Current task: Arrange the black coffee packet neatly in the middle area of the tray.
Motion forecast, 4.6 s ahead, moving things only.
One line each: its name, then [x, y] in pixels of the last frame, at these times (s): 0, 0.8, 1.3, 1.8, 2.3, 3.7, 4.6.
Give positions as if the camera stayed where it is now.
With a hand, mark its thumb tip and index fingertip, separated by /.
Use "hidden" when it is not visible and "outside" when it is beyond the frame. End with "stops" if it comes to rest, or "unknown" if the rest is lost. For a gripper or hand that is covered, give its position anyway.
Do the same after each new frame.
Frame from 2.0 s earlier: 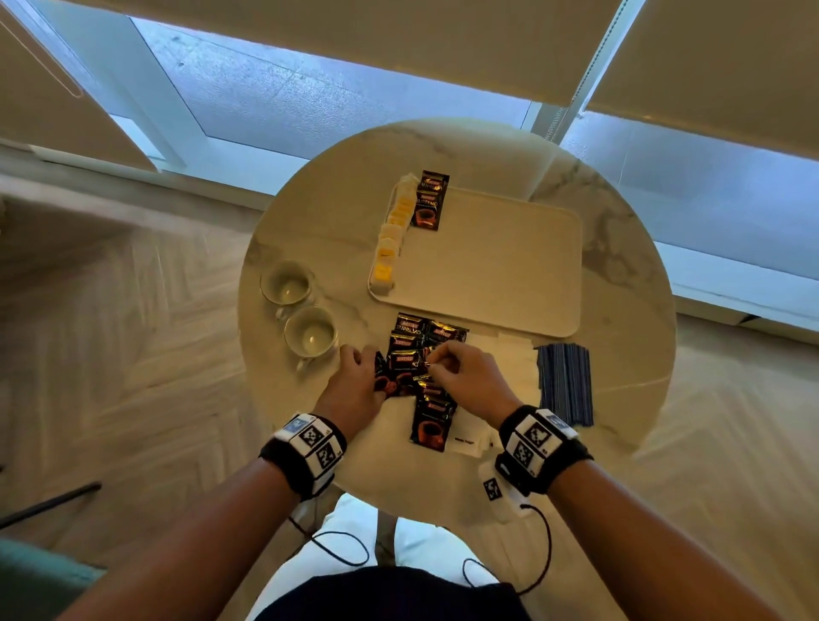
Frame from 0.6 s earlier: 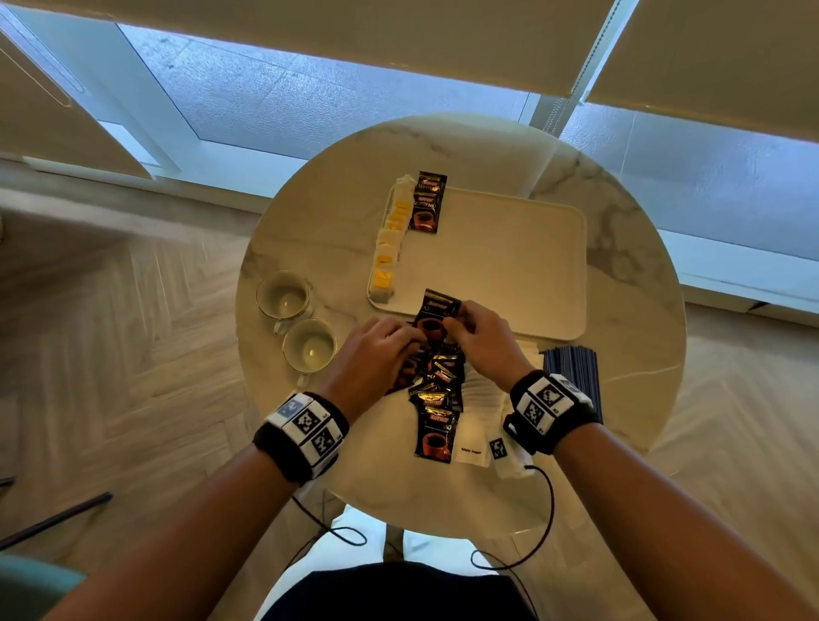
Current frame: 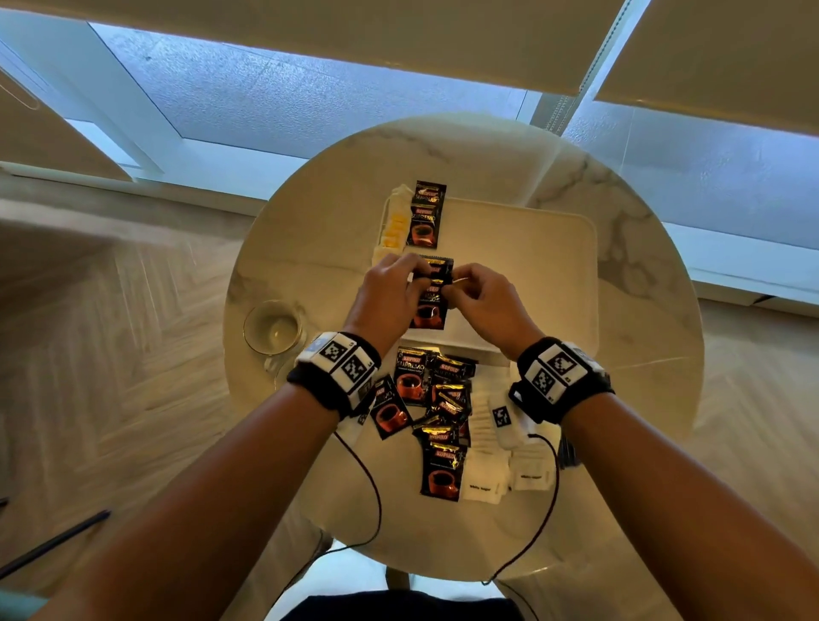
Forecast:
black coffee packets: [433, 292] [426, 244] stops
black coffee packets: hidden hidden hidden [412, 378] [417, 374] [429, 278] [424, 275]
left hand: [426, 282]/[428, 270] [417, 259]/[421, 249] [424, 324]/[427, 311] [393, 431]/[383, 382] [401, 381]/[398, 339] [419, 295]/[410, 271] [413, 295]/[418, 274]
right hand: [448, 288]/[446, 281] [434, 241]/[444, 235] [453, 276]/[453, 275] [432, 390]/[429, 389] [426, 376]/[421, 372] [439, 278]/[436, 278] [434, 272]/[441, 256]

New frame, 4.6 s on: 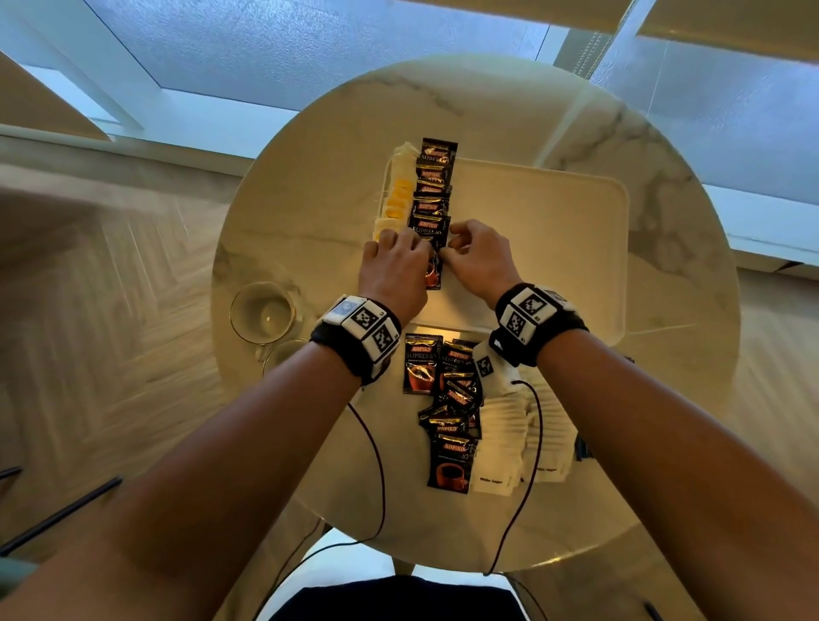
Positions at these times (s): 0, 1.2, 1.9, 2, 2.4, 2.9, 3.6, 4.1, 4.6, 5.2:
black coffee packet: [422, 364] [416, 356] [428, 294] [427, 292] [423, 288] [425, 295] stops
black coffee packets: hidden hidden hidden hidden hidden [455, 465] [451, 445] [481, 397] [449, 383] [483, 202]
left hand: [420, 275]/[425, 250] [403, 359]/[414, 335] [418, 313]/[416, 295] [423, 309]/[416, 293] [429, 317]/[431, 301] [456, 489]/[451, 432] [442, 456]/[441, 415] [436, 452]/[429, 422] [444, 383]/[444, 364] [474, 215]/[467, 188]
right hand: [443, 247]/[450, 229] [430, 350]/[423, 334] [444, 283]/[448, 267] [443, 285]/[452, 268] [444, 285]/[443, 283] [476, 379]/[473, 377] [469, 446]/[463, 435] [497, 402]/[493, 394] [486, 363]/[468, 379] [497, 201]/[501, 187]

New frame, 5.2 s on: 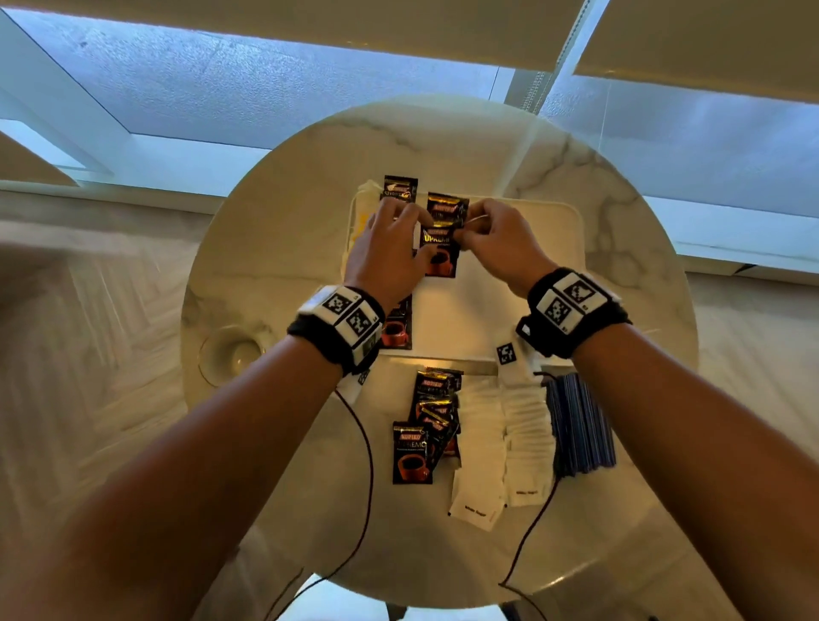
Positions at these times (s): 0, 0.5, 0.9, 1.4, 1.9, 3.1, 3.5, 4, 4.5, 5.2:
black coffee packets: [443, 236] [435, 218] [434, 212] stops
black coffee packets: [412, 452] [412, 452] [412, 452] [412, 452] [410, 455] [439, 387] [437, 330] [439, 253] [435, 255] [430, 243]
left hand: [435, 248]/[426, 223] [426, 241]/[431, 222] [437, 239]/[439, 217] [428, 402]/[425, 383] [408, 481]/[393, 451] [419, 426]/[423, 394] [429, 343]/[426, 312] [437, 274]/[434, 246] [432, 286]/[433, 259] [434, 448]/[422, 389]
right hand: [456, 233]/[458, 220] [444, 213]/[445, 208] [458, 198]/[460, 201] [475, 323]/[470, 322] [445, 471]/[442, 458] [467, 392]/[456, 396] [459, 337]/[451, 332] [453, 247]/[455, 243] [452, 247]/[460, 240] [466, 399]/[463, 398]

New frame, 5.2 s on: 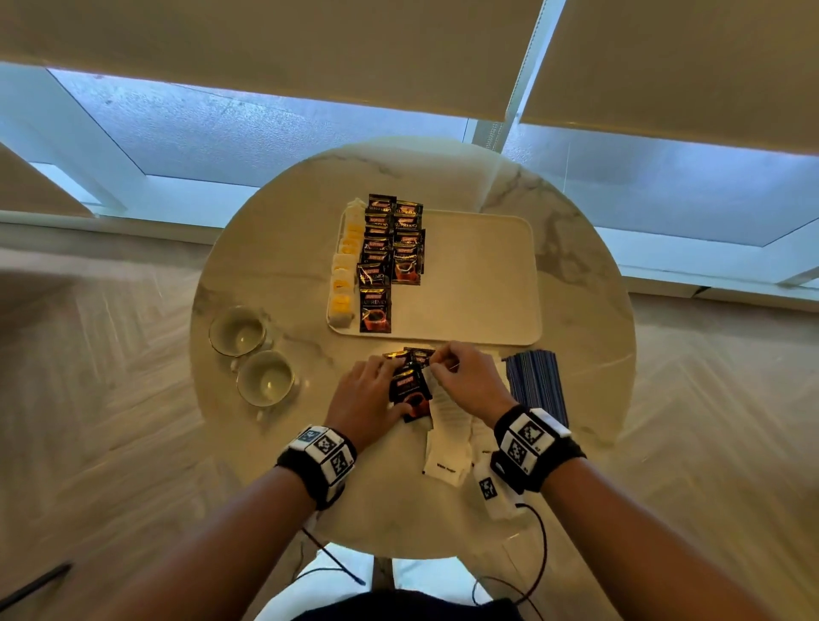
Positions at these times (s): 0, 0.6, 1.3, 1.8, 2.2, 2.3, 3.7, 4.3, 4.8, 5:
black coffee packets: [409, 388] [408, 372] [420, 345] [408, 307] [411, 274] [410, 279] [405, 272] stops
black coffee packets: hidden hidden [407, 387] [407, 387] [407, 387] [407, 387] [407, 368] [423, 356] [419, 339] [412, 319]
left hand: [410, 411]/[399, 362] [393, 383]/[390, 348] [384, 359]/[391, 347] [400, 300]/[401, 291] [405, 288]/[404, 266] [403, 294]/[405, 273] [399, 368]/[403, 348] [404, 397]/[393, 369] [403, 353]/[408, 345] [401, 314]/[406, 306]
right hand: [435, 363]/[432, 363] [423, 376]/[419, 364] [449, 331]/[442, 335] [419, 304]/[419, 293] [422, 274]/[424, 264] [416, 274]/[420, 267] [410, 372]/[409, 364] [444, 344]/[441, 332] [434, 329]/[423, 329] [424, 319]/[413, 319]

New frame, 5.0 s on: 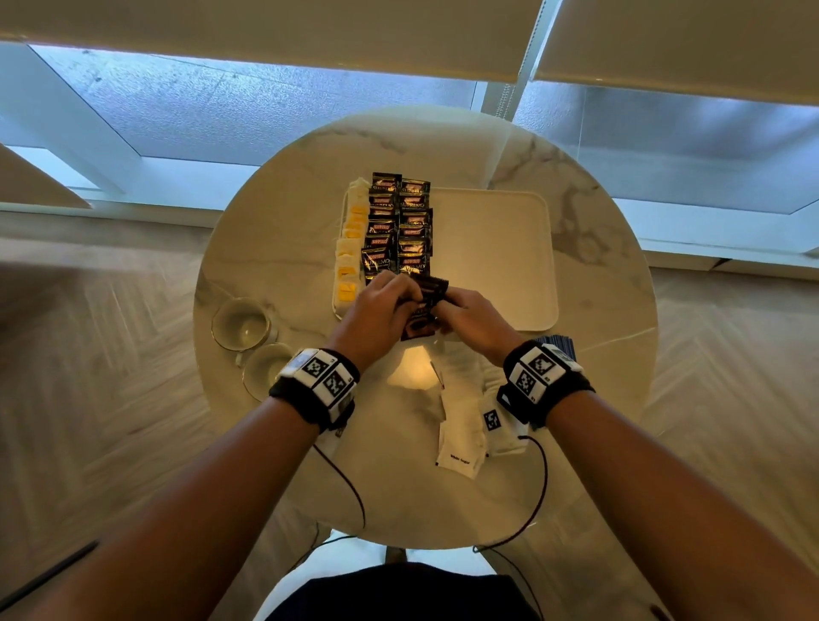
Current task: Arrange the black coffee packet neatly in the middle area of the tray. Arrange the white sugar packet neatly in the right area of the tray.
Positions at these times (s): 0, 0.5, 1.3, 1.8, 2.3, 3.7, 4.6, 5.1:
black coffee packets: [422, 307] [421, 297] [416, 289] [416, 299] stops
white sugar packet: [461, 453] [461, 453] [461, 453] [461, 453] [464, 444] [477, 415] [464, 379] [469, 248]
left hand: [411, 304]/[415, 295] [416, 307]/[409, 284] [413, 312]/[410, 287] [446, 435]/[450, 416] [456, 470]/[451, 444] [452, 454]/[441, 432] [453, 393]/[448, 372] [462, 261]/[451, 236]
right hand: [435, 308]/[423, 308] [428, 292]/[430, 274] [429, 289]/[431, 270] [469, 353]/[465, 345] [497, 420]/[490, 418] [490, 418]/[491, 414] [485, 377]/[472, 371] [483, 251]/[488, 234]

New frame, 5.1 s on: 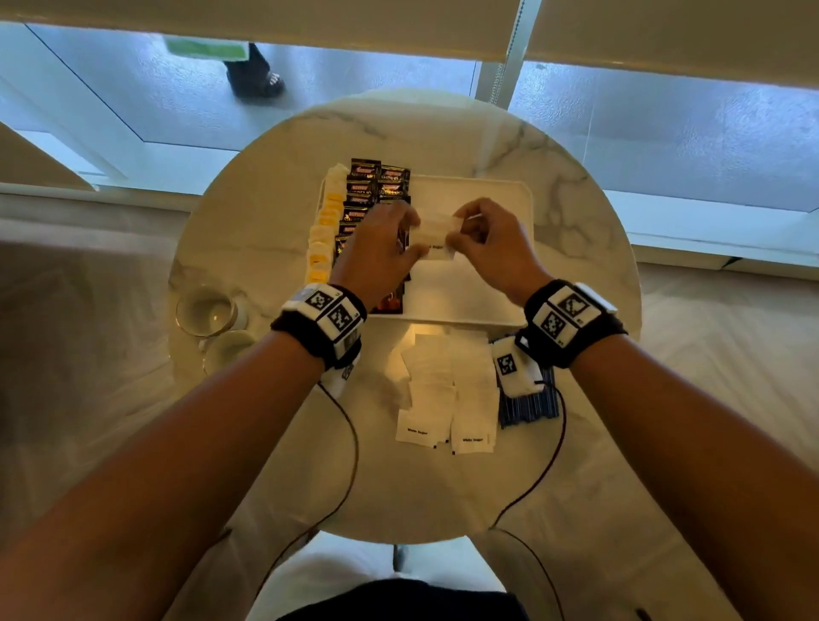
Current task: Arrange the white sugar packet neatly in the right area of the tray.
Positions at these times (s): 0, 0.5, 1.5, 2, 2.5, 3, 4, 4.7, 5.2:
white sugar packet: [435, 237] [430, 190] stops
white sugar packet: [420, 426] [420, 426] [420, 426] [421, 426] [429, 402] [447, 386] [438, 251] [432, 209] [429, 211]
left hand: [427, 250]/[415, 224] [428, 210]/[427, 193] [421, 279]/[424, 269] [412, 422]/[403, 419] [407, 418]/[399, 411] [408, 418]/[401, 412] [421, 251]/[415, 238] [423, 220]/[428, 203] [417, 232]/[419, 216]
right hand: [450, 240]/[454, 222] [442, 189]/[441, 178] [462, 233]/[458, 230] [449, 395]/[444, 392] [438, 397]/[439, 395] [457, 390]/[457, 386] [448, 254]/[450, 238] [435, 207]/[443, 191] [445, 223]/[447, 206]

